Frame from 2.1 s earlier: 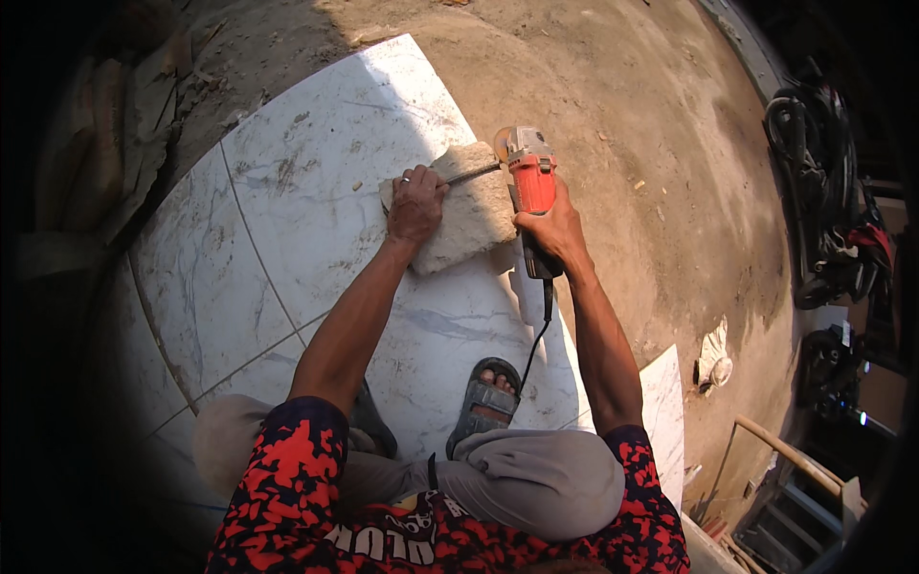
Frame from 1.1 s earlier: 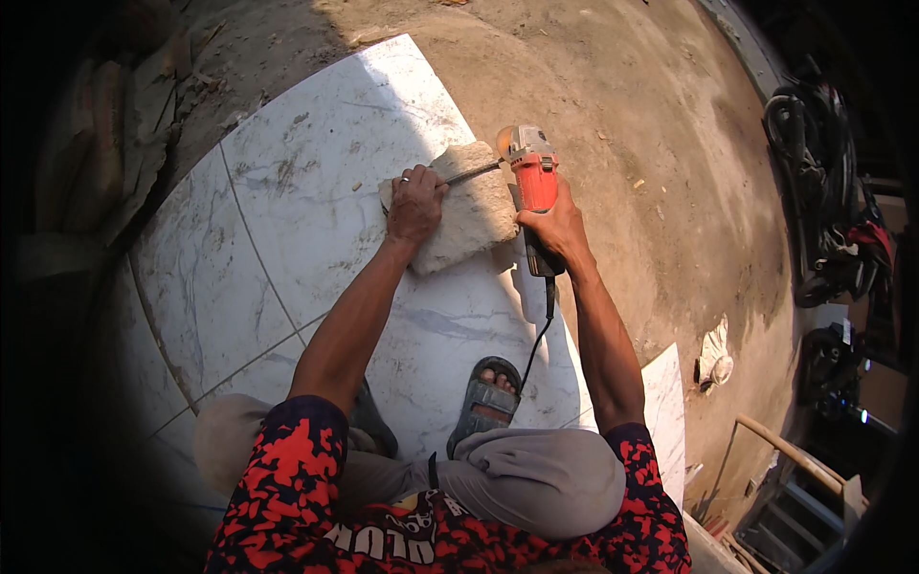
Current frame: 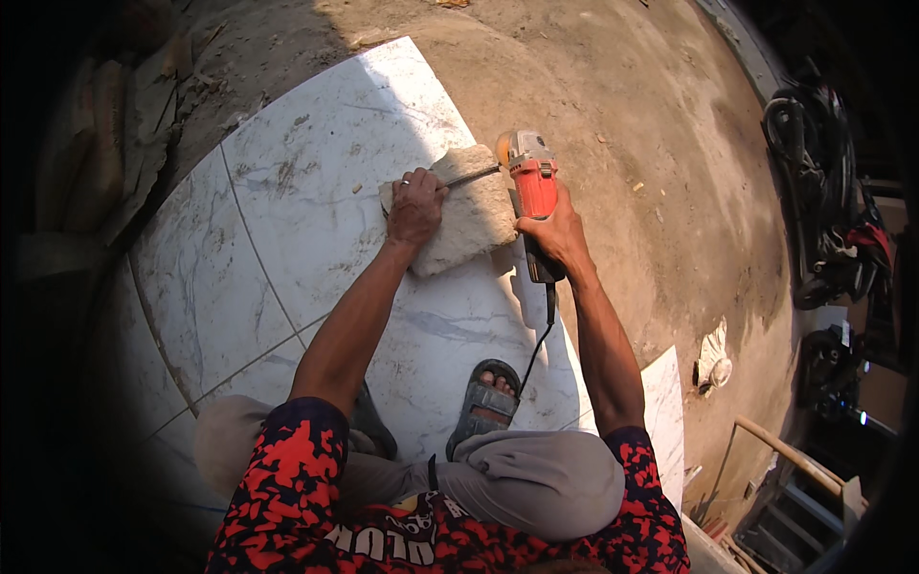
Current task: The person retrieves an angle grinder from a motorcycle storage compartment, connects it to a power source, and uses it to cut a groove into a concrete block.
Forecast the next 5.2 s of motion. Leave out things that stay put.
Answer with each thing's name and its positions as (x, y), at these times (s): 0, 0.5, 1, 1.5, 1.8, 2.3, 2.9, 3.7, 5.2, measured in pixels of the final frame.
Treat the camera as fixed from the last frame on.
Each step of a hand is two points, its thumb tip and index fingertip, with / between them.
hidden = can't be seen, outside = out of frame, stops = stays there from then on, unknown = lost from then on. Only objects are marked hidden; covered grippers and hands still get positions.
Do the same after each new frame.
red angle grinder: (537, 198) (539, 195) (535, 200) (547, 196) (562, 209) (569, 221) (547, 209) (536, 197) (538, 195)
right hand: (522, 224)/(551, 182) (523, 220)/(553, 178) (520, 225)/(551, 182) (529, 219)/(559, 181) (543, 232)/(572, 192) (549, 244)/(578, 207) (530, 233)/(558, 191) (520, 222)/(550, 181) (521, 220)/(551, 181)

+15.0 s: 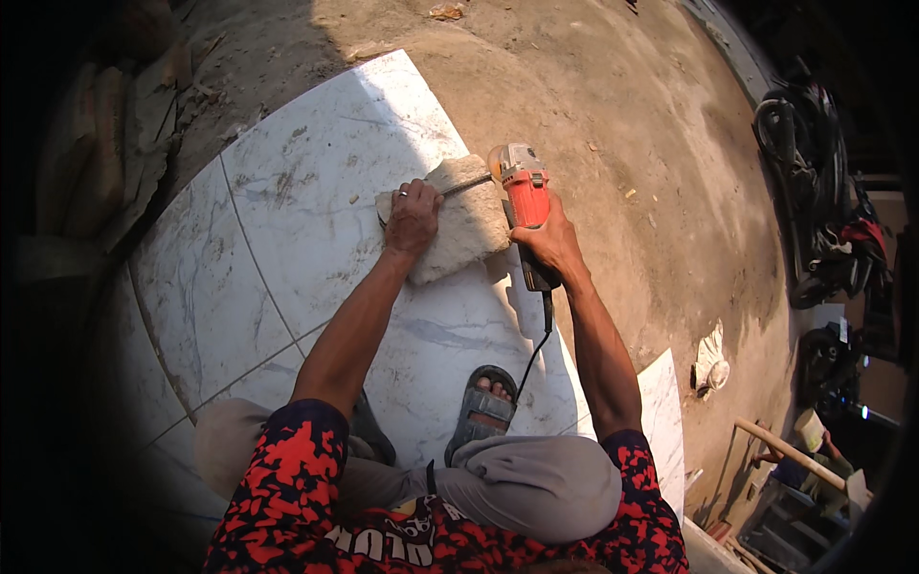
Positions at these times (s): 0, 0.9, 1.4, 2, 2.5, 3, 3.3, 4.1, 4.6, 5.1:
red angle grinder: (530, 208) (531, 209) (531, 211) (538, 208) (558, 221) (531, 214) stops
right hand: (517, 234)/(545, 190) (520, 233)/(547, 189) (520, 233)/(545, 191) (526, 231)/(552, 190) (539, 243)/(565, 207) (517, 239)/(545, 198) stops

